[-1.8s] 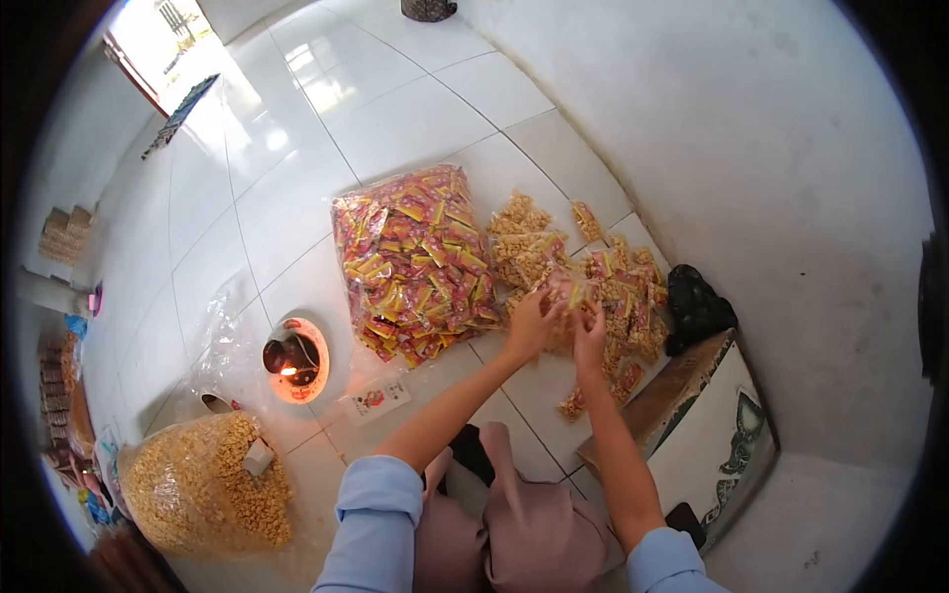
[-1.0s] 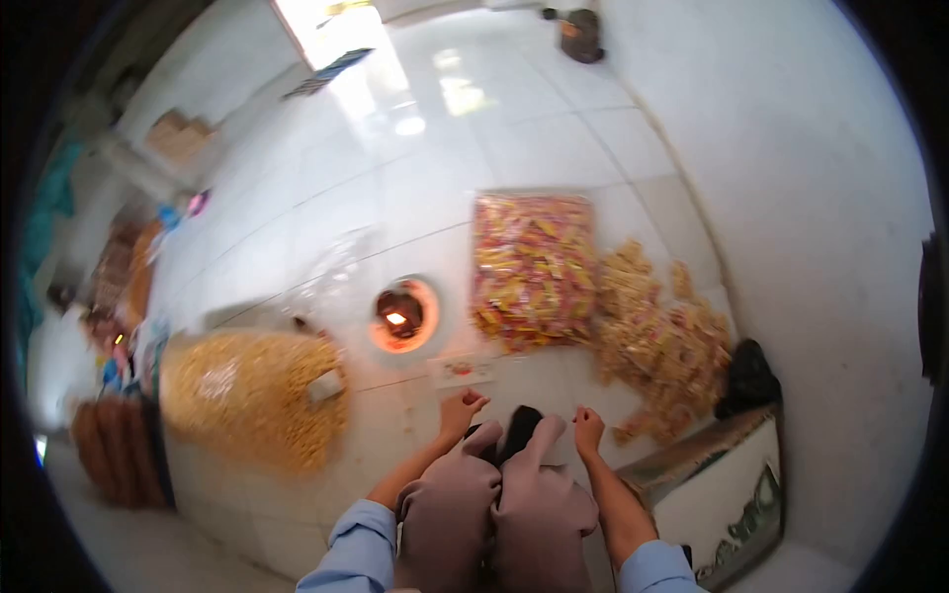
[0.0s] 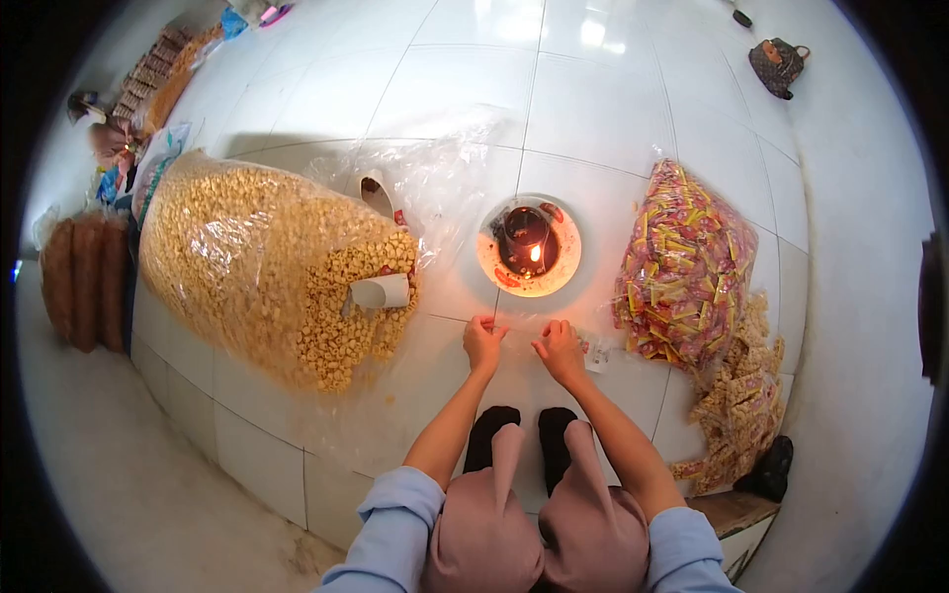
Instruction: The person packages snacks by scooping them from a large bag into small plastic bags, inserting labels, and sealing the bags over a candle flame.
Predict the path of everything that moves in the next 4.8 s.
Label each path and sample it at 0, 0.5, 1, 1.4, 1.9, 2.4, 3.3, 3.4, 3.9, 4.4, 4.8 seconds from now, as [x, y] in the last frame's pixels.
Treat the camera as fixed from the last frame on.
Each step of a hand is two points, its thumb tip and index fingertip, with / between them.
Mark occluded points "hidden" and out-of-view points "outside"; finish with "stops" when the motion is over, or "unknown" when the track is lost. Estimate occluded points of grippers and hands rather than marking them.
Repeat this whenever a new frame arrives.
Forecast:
small clear plastic bag: [517, 325] [506, 333] [626, 333] [595, 411] [548, 455] [580, 436] [548, 443] [547, 435] [492, 436] [301, 370] [332, 350]
left hand: [500, 323]/[489, 321] [483, 327]/[476, 321] [589, 486]/[445, 521] [581, 421]/[560, 399] [556, 462]/[572, 426] [546, 459]/[559, 410] [485, 426]/[479, 401] [481, 422]/[478, 393] [487, 441]/[486, 417] [314, 388]/[286, 374] [346, 353]/[335, 354]
right hand: [535, 344]/[547, 334] [529, 344]/[546, 321] [654, 340]/[676, 316] [628, 402]/[650, 396] [622, 419]/[592, 405] [626, 444]/[617, 406] [665, 463]/[650, 410] [660, 455]/[648, 400] [506, 438]/[491, 399] [338, 362]/[329, 345] [392, 316]/[384, 274]

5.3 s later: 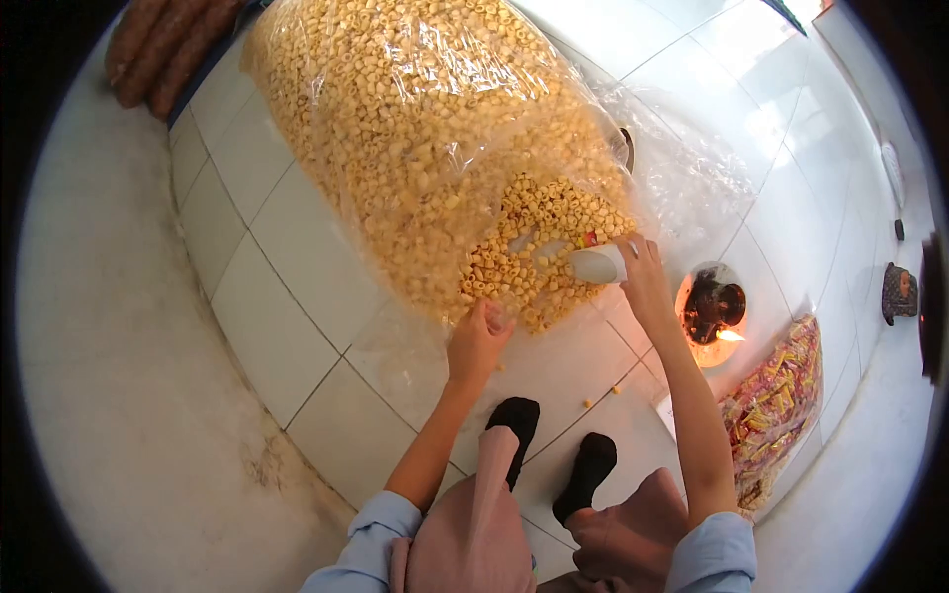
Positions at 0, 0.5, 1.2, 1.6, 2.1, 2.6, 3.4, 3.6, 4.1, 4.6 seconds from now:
small clear plastic bag: [497, 316] [492, 323] [550, 273] [556, 272] [558, 263] [529, 267] [512, 283] [509, 283] [529, 265] [530, 257]
white plastic scoop: [599, 264] [515, 288] [617, 233] [627, 245] [610, 234] [629, 258] [587, 300] [575, 305] [610, 237] [601, 229]
left hand: [513, 323]/[495, 315] [501, 337]/[483, 328] [556, 297]/[529, 264] [569, 287]/[545, 251] [569, 279]/[546, 241] [547, 274]/[522, 243] [535, 291]/[511, 263] [531, 291]/[507, 261] [548, 278]/[522, 239] [549, 274]/[522, 236]
right hand: [626, 281]/[622, 237] [539, 298]/[522, 257] [653, 266]/[641, 195] [673, 267]/[643, 209] [665, 242]/[624, 200] [666, 271]/[644, 227] [604, 320]/[597, 276] [592, 327]/[583, 282] [646, 275]/[643, 206] [639, 262]/[621, 201]

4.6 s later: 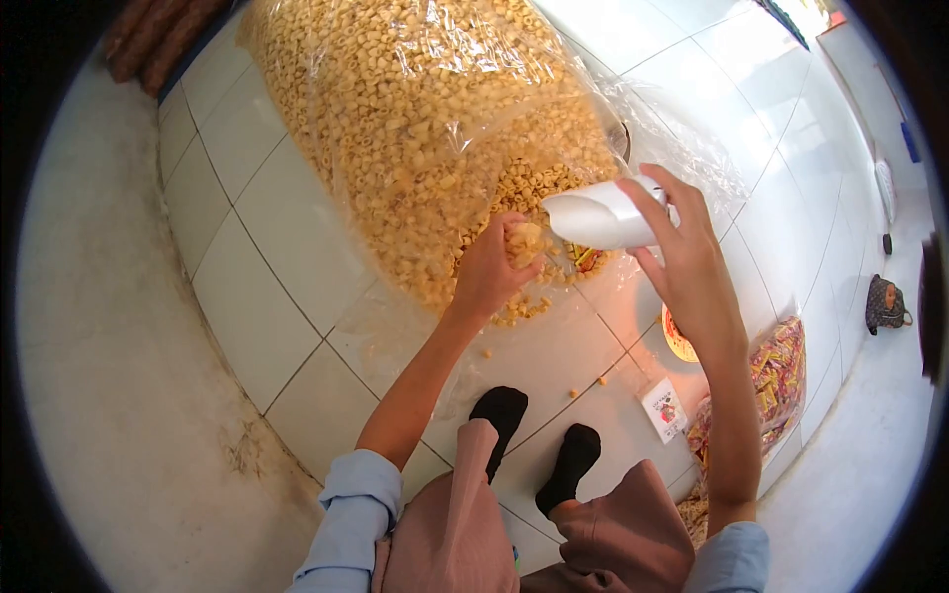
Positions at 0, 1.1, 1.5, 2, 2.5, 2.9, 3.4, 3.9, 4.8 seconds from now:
small clear plastic bag: [525, 242] [543, 228] [589, 234] [671, 295] [824, 563] [810, 573] [750, 456] [708, 429] [835, 562]
white plastic scoop: [603, 215] [574, 260] stops
left hand: [544, 259]/[518, 219] [533, 229]/[534, 208] [581, 262]/[565, 243] [650, 322]/[643, 239] [812, 557]/[852, 519] [795, 571]/[831, 535] [741, 474]/[757, 450] [704, 445]/[715, 420] [814, 579]/[849, 549]
right hand: [640, 250]/[628, 187] [575, 224]/[574, 220] [638, 237]/[639, 234] [744, 307]/[749, 295] unknown

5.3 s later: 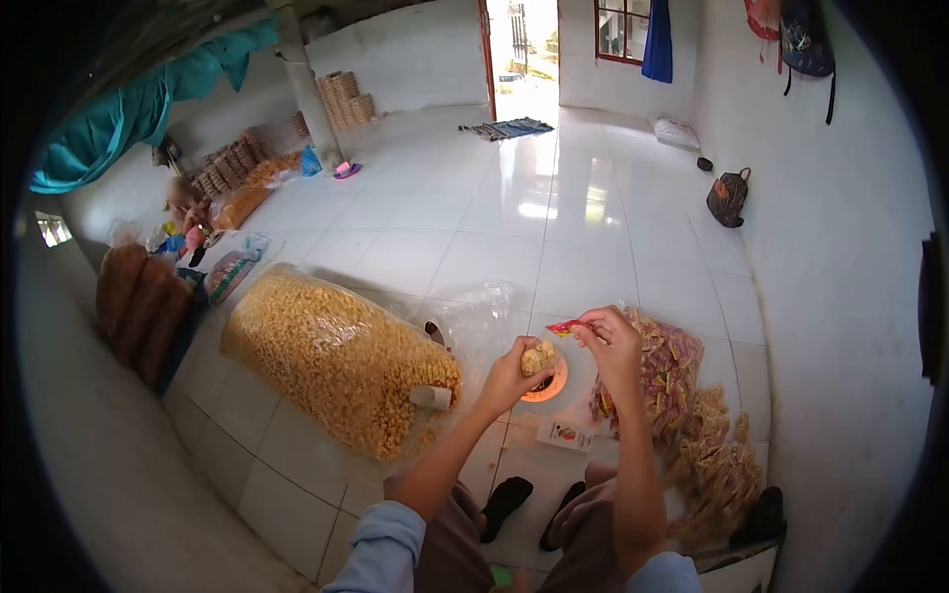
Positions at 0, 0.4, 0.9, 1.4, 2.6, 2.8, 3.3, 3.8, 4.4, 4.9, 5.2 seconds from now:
small clear plastic bag: [538, 357] [543, 361] [536, 370] [534, 369] [419, 381] [393, 384] [403, 425] [393, 424] [398, 404] [403, 391] [398, 396]
white plastic scoop: [432, 397] [432, 397] [432, 397] [432, 397] [432, 397] [432, 397] [420, 393] [420, 396] [406, 361] [397, 349] [421, 387]
red and yellow sachet: [565, 328] [554, 341] [539, 356] hidden hidden hidden hidden hidden hidden hidden hidden
left hand: [550, 371]/[534, 344] [555, 375]/[540, 346] [553, 384]/[536, 357] [554, 380]/[539, 350] [431, 383]/[428, 360] [403, 386]/[397, 369] [413, 424]/[400, 419] [402, 424]/[391, 420] [405, 406]/[397, 401] [410, 396]/[399, 388] [404, 401]/[394, 394]
right hand: [576, 326]/[582, 323] [564, 340]/[568, 334] [550, 355]/[549, 352] [546, 355]/[547, 354] [430, 354]/[430, 352] [408, 348]/[406, 342] [434, 406]/[429, 380] [434, 403]/[419, 384] [426, 366]/[411, 345] [423, 350]/[402, 337] [436, 395]/[427, 376]

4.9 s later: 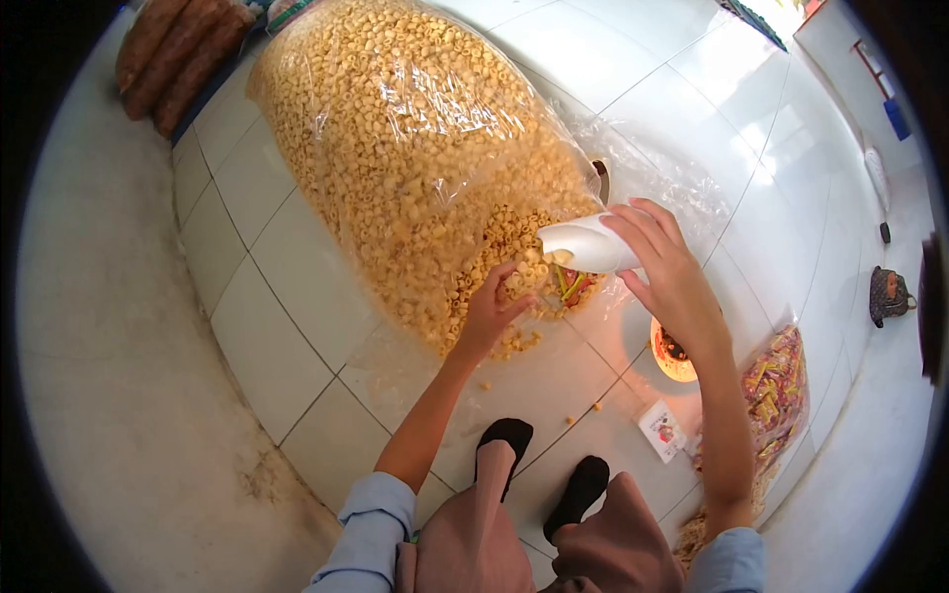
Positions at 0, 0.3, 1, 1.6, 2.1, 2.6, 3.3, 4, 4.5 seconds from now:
small clear plastic bag: [523, 280] [510, 282] [576, 295] [656, 359] [570, 338] [522, 339] [505, 319] [507, 306] [509, 294]
white plastic scoop: [590, 245] [551, 278] [549, 317] [545, 383] stops
left hand: [534, 300]/[519, 268] [516, 301]/[503, 271] [588, 315]/[566, 264] [675, 348]/[666, 278] [557, 293]/[559, 277] [509, 270]/[516, 270] [497, 279]/[499, 279] [483, 258]/[489, 247] [475, 247]/[489, 224]
right hand: [633, 273]/[616, 223] [565, 301]/[569, 264] [587, 299]/[587, 265] [674, 336]/[668, 291] [580, 308]/[574, 296] [543, 271]/[533, 278] [512, 280]/[511, 277] [506, 271]/[500, 262] [512, 250]/[516, 242]

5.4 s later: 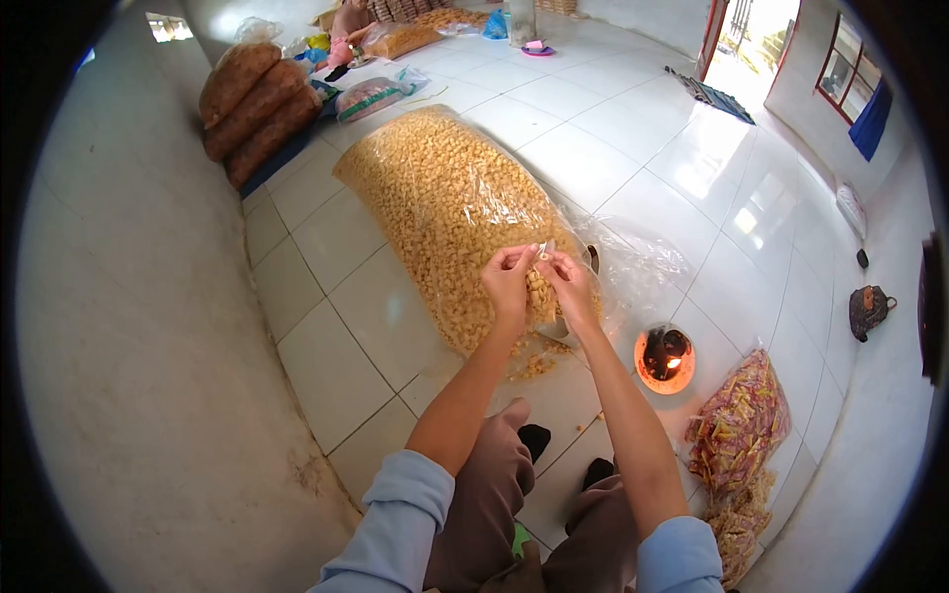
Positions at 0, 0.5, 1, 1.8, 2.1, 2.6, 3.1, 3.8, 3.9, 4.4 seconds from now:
small clear plastic bag: [543, 283] [549, 280] [549, 282] [554, 288] [568, 269] [574, 261] [567, 277] [566, 281] [564, 281] [609, 274]
left hand: [530, 246]/[527, 244] [536, 245]/[538, 239] [535, 243]/[538, 239] [545, 255]/[544, 251] [569, 297]/[567, 287] [568, 284]/[571, 285] [554, 242]/[560, 242] [564, 245]/[561, 241] [563, 246]/[559, 242] [592, 235]/[593, 236]
right hand: [543, 259]/[544, 254] [561, 247]/[561, 242] [557, 250]/[559, 244] [562, 250]/[562, 248] [585, 239]/[587, 240] [596, 231]/[599, 232] [585, 239]/[586, 236] [570, 251]/[570, 246] [571, 252]/[571, 247] [630, 236]/[631, 239]

